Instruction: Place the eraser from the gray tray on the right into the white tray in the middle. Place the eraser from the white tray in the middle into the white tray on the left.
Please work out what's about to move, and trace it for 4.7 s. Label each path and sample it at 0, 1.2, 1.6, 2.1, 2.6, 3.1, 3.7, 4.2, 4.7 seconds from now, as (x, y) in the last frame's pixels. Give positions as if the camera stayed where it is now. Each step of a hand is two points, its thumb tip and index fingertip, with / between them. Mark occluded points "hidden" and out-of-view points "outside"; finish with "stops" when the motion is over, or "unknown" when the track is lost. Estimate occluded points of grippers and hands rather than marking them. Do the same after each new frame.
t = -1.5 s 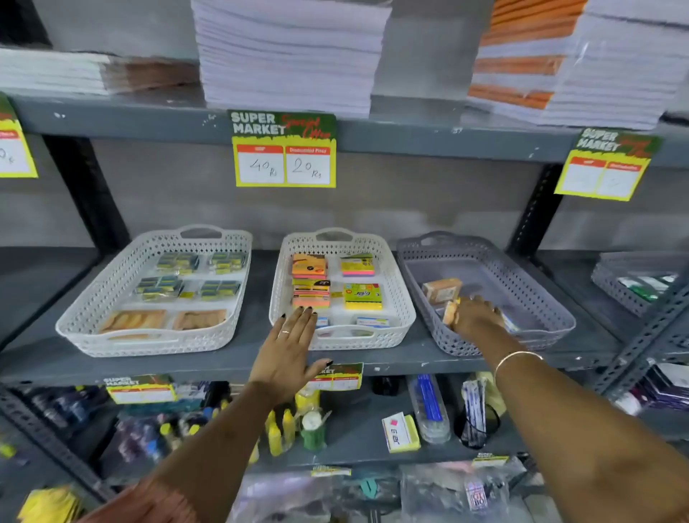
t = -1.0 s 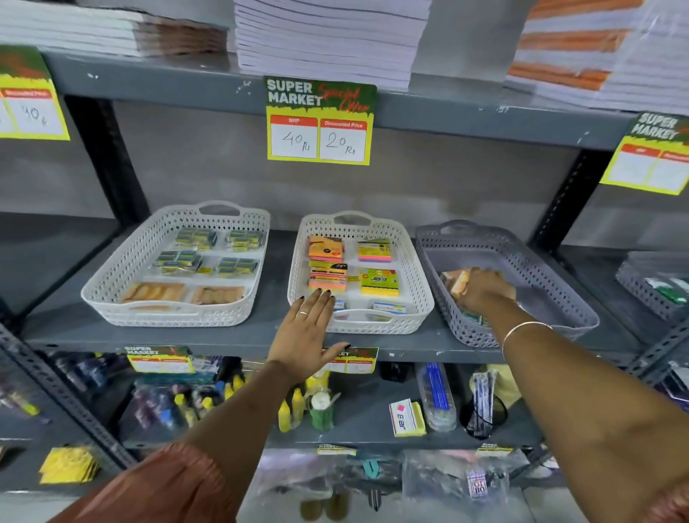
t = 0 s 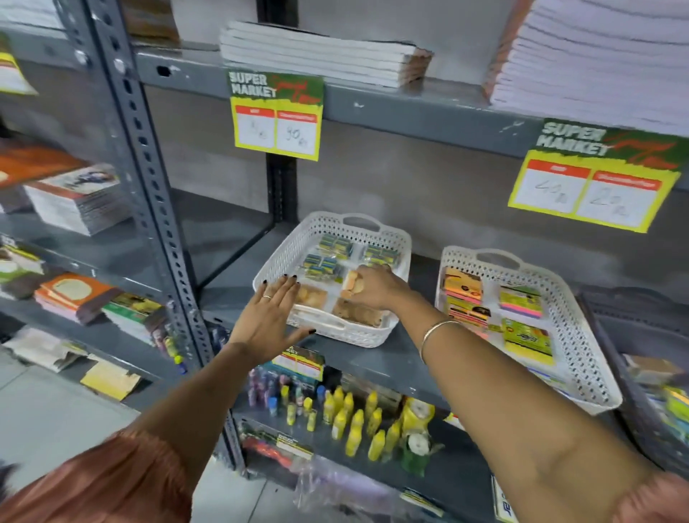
tan pack with pale oval pattern: (351, 283) hidden (361, 306) stops
small green-blue eraser pack: hidden hidden hidden (645, 403) (648, 406) (615, 325) (429, 265) (356, 283) (357, 281)
left hand: (316, 323)/(294, 279) (427, 328)/(399, 284) (498, 379)/(467, 331) (499, 383)/(468, 328) (501, 384)/(469, 331) (501, 386)/(472, 329) (351, 309)/(323, 267) (302, 317)/(281, 281) (302, 316)/(280, 281)
right hand: (343, 299)/(356, 280) (480, 287)/(496, 269) (657, 381)/(675, 366) outside/(687, 396) (684, 424)/outside (616, 347)/(644, 318) (431, 281)/(443, 249) (358, 290)/(366, 268) (360, 287)/(371, 257)

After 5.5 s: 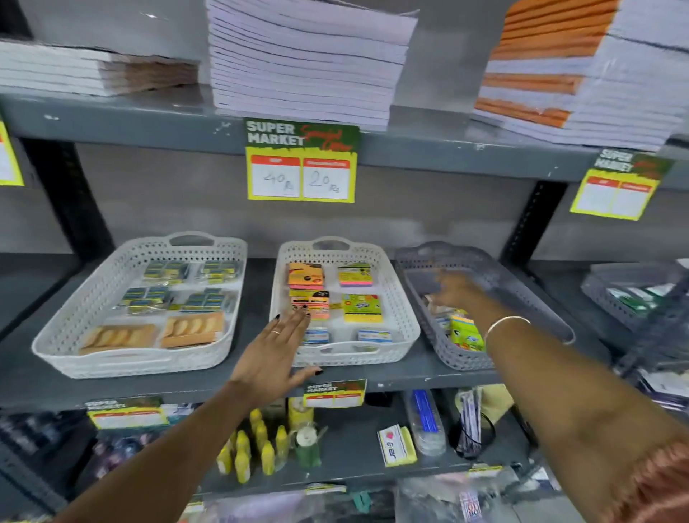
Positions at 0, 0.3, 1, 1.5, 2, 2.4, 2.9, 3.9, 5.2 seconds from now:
brown pack with oval pattern: (434, 302) (434, 302) (434, 302) (434, 302) (434, 302) (434, 306) (435, 310) (386, 255) (119, 327)
green-yellow sticky note pack: (465, 332) (464, 329) (421, 267) (355, 302) (362, 307) stops
left hand: (320, 356)/(297, 322) (325, 362)/(301, 324) (326, 363)/(302, 326) (324, 361)/(306, 324) (323, 361)/(305, 323) (322, 364)/(306, 323) (321, 365)/(304, 324) (244, 332)/(220, 292) (98, 360)/(62, 320)
right hand: (433, 303)/(432, 291) (476, 338)/(468, 315) (421, 294)/(433, 255) (361, 321)/(360, 287) (362, 296)/(369, 268) (442, 303)/(440, 289) (442, 314)/(445, 305) (376, 252)/(388, 241) (166, 298)/(176, 271)

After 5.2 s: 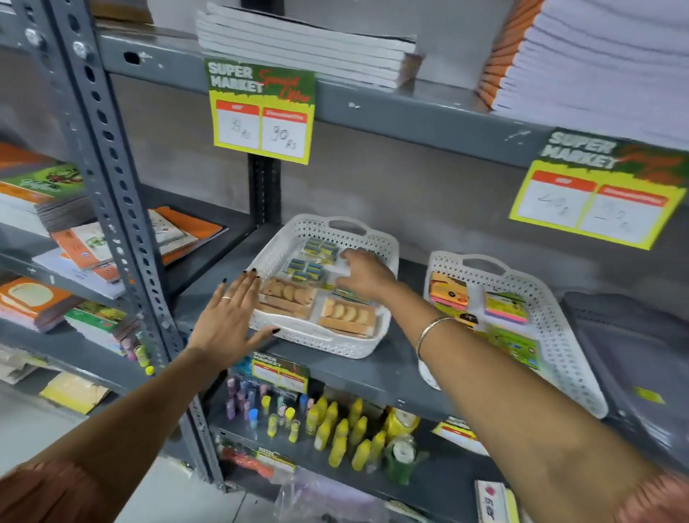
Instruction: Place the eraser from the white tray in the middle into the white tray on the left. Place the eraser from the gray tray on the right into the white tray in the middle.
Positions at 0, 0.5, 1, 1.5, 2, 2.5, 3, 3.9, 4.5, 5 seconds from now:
blue-white eraser pack in clear wrap: hidden hidden (647, 422) (615, 332) (460, 351) (472, 360) stops
blue-white eraser pack in clear wrap: outside outside outside outside outside outside outside (675, 387) (527, 377) (520, 374)
left hand: (280, 322)/(255, 276) (477, 363)/(447, 317) (493, 388)/(455, 335) (498, 394)/(463, 327) (480, 376)/(444, 315) (495, 379)/(461, 314) (513, 390)/(468, 326) (507, 385)/(466, 326) (507, 384)/(467, 330) (472, 370)/(465, 338)
right hand: (334, 281)/(343, 256) (572, 331)/(576, 321) (649, 428)/(643, 419) (589, 349)/(601, 324) (457, 364)/(456, 338) (514, 346)/(526, 321) (665, 445)/outside (678, 388)/outside (523, 385)/(525, 363) (515, 386)/(506, 357)

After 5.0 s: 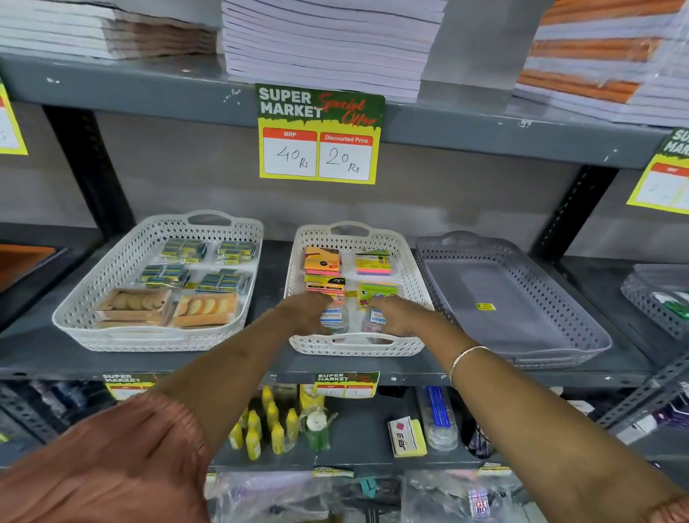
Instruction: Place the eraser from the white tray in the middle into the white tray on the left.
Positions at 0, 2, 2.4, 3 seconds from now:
tan pack with pale oval pattern: (206, 308) (191, 309) (192, 309) (228, 315)
left hand: (332, 326)/(327, 300) (135, 307)/(145, 272) unknown
right hand: (375, 330)/(368, 307) (193, 317)/(192, 281) (197, 323)/(192, 289) (222, 295)/(226, 261)

